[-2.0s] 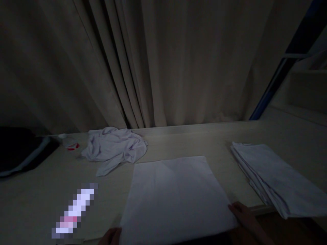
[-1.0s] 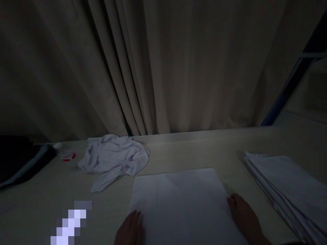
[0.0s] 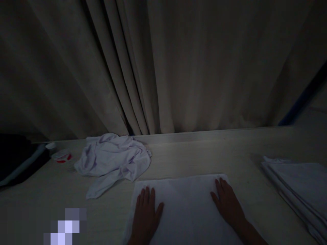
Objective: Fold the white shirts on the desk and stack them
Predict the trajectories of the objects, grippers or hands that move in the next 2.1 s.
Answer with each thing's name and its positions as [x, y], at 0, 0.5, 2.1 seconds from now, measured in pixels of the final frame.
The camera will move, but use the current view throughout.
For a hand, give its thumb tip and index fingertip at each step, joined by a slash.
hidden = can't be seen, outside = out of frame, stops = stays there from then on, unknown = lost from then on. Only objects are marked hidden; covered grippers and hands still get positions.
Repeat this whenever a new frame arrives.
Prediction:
left hand: [160, 204]/[154, 189] [162, 196]/[158, 183] [158, 213]/[153, 196]
right hand: [212, 194]/[216, 181] [208, 191]/[212, 178] [206, 204]/[209, 187]

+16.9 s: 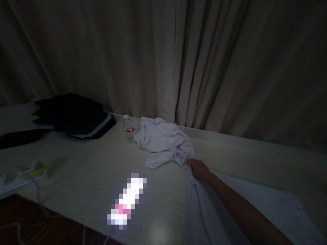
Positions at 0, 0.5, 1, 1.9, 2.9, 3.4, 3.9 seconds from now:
white shirt: [245, 214] [246, 213] [244, 216] [239, 205] hidden hidden [257, 230]
right hand: [193, 168]/[188, 164] [190, 165]/[189, 164] [249, 219]/[245, 208] [287, 199]/[286, 199] unknown

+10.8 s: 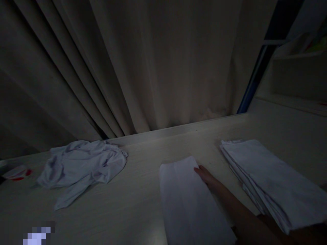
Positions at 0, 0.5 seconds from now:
right hand: [195, 168]/[193, 168] [203, 179]/[204, 175]

